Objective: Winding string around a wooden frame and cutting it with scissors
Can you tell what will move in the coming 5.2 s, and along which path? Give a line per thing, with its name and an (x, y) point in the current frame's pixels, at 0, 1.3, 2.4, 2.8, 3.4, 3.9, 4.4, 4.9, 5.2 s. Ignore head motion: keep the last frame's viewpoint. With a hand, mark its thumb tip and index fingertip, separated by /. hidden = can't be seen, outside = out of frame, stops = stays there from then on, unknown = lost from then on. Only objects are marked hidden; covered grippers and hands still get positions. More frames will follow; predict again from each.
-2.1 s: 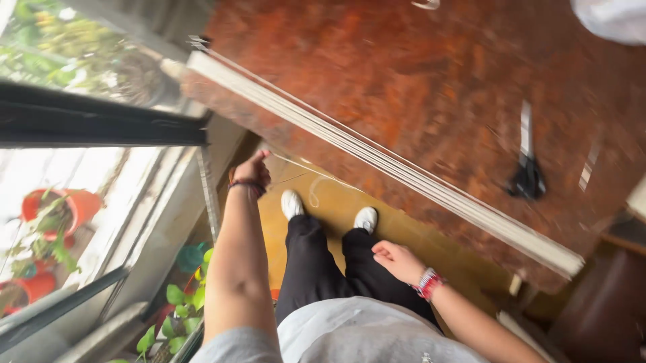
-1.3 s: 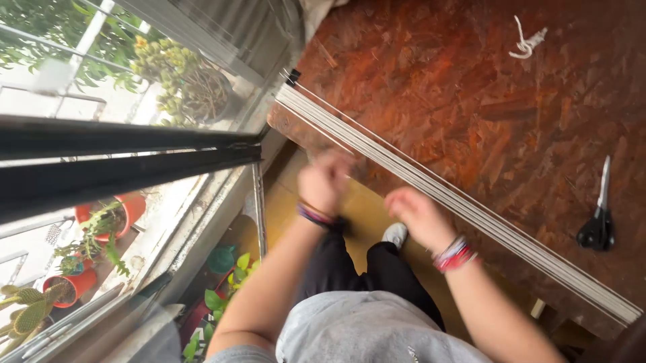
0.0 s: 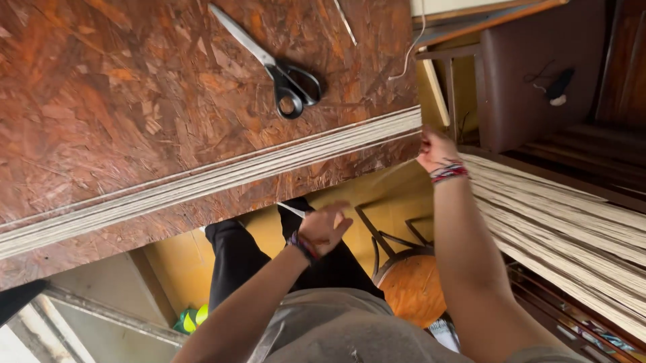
white string: (392, 171) outside (364, 200) (368, 173) (198, 228) outside (96, 262) (345, 217) (383, 186)
left hand: (351, 220)/(348, 208) outside (317, 227)/(320, 224) (332, 210)/(323, 193) (167, 240)/(176, 248) outside (157, 270)/(162, 268) (314, 232)/(316, 229) (333, 215)/(331, 217)
right hand: (427, 127)/(425, 131) (152, 309)/(152, 302) (415, 140)/(414, 149) (394, 152)/(404, 148) (235, 262)/(223, 239) (182, 287)/(179, 279) (129, 258)/(119, 257) (383, 178)/(375, 184) (449, 123)/(444, 128)

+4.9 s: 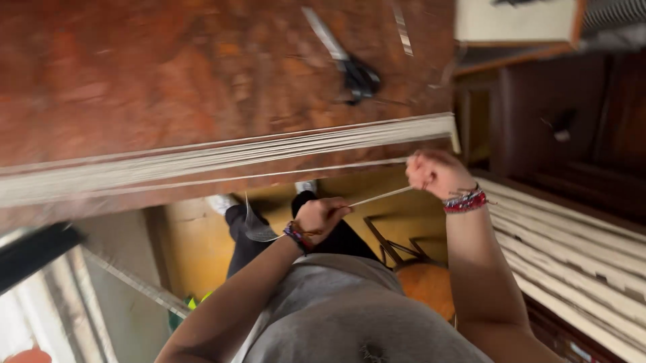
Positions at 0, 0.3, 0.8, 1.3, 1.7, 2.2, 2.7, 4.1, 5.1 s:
white string: (380, 197) (408, 181) (331, 195) (106, 220) outside (172, 202) (380, 198) (48, 223) (312, 215)
left hand: (349, 208)/(351, 206) (363, 200)/(360, 202) (333, 197)/(324, 195) (94, 212)/(104, 215) outside (221, 211)/(223, 214) (347, 207)/(348, 208) (37, 217)/(50, 213) (301, 230)/(303, 229)
right hand: (417, 165)/(410, 169) (470, 135)/(465, 138) (320, 202)/(321, 201) (266, 233)/(260, 226) (222, 244)/(218, 241) (188, 194)/(179, 197) (418, 160)/(418, 168) (250, 231)/(245, 224) (314, 169)/(308, 182)

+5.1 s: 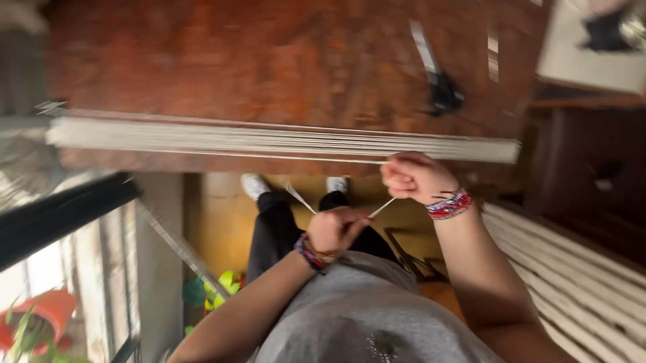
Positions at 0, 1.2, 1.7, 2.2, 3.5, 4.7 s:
white string: (382, 207) (370, 190) (113, 166) (156, 152) (445, 191) (91, 133)
left hand: (369, 218)/(369, 218) (349, 195)/(352, 201) (109, 159)/(115, 162) (164, 168)/(171, 164) (371, 204)/(361, 190) (85, 135)/(92, 136)
right hand: (392, 165)/(385, 176) (318, 225)/(318, 212) (299, 212)/(292, 209) (272, 187)/(264, 187) (455, 194)/(450, 196) (277, 208)/(272, 209)

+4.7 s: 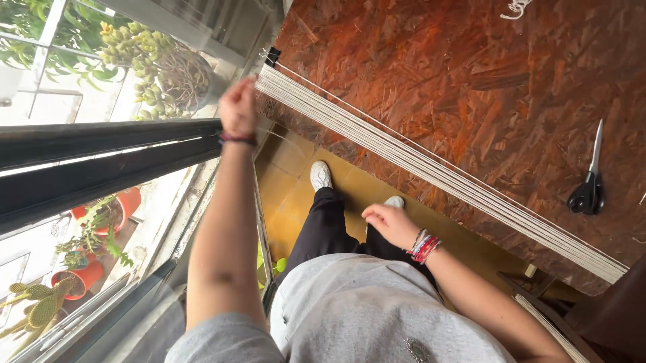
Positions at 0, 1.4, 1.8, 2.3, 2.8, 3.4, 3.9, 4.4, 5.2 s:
white string: (258, 83) (511, 271) (449, 241) (249, 119) (374, 167) (531, 280) (505, 268) (417, 229) (265, 84)
left hand: (255, 83)/(256, 85) (454, 263)/(458, 244) (426, 238)/(423, 240) (242, 111)/(250, 112) (377, 192)/(375, 188) (473, 267)/(471, 266) (457, 269)/(464, 253) (420, 230)/(416, 238) (259, 87)/(263, 88)
right hand: (369, 217)/(363, 215) (513, 262)/(515, 269) (383, 240)/(386, 231) (378, 230)/(375, 222) (409, 200)/(397, 192) (625, 282)/(619, 284) (559, 271)/(555, 266) (394, 245)/(398, 232) (378, 226)/(373, 222)

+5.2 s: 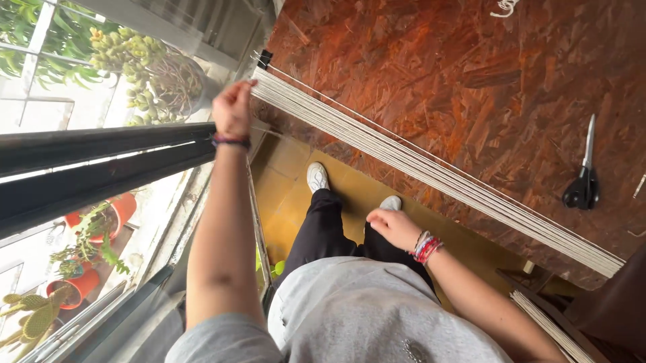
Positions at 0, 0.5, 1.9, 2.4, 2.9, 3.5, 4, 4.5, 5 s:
white string: (256, 85) (420, 209) (396, 215) (236, 99) (372, 162) (525, 280) (521, 266) (453, 240) (245, 127)
left hand: (250, 87)/(255, 88) (454, 262)/(449, 257) (407, 214)/(405, 221) (232, 96)/(234, 105) (373, 180)/(367, 184) (484, 271)/(482, 271) (470, 271)/(473, 253) (433, 240)/(432, 238) (245, 119)/(251, 122)
right hand: (373, 224)/(368, 220) (460, 233)/(456, 245) (383, 244)/(385, 228) (379, 232)/(376, 227) (407, 181)/(391, 181) (599, 273)/(595, 284) (583, 264)/(577, 264) (386, 245)/(387, 247) (384, 228)/(379, 223)

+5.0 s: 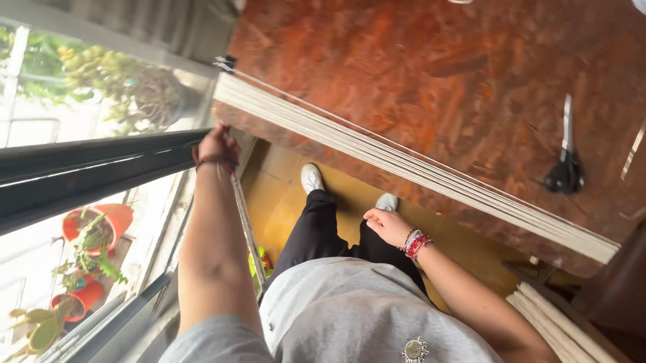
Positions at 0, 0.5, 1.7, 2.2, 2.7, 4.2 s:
white string: (224, 131) (248, 102) (515, 258) (429, 235) (262, 156) (515, 274)
left hand: (223, 123)/(230, 126) (251, 110)/(255, 102) (457, 261)/(459, 251) (439, 240)/(430, 233) (268, 147)/(268, 148) (459, 262)/(459, 260)
right hand: (368, 223)/(364, 217) (351, 202)/(345, 198) (594, 253)/(590, 250) (409, 240)/(406, 242) (370, 231)/(367, 221) (596, 267)/(587, 268)

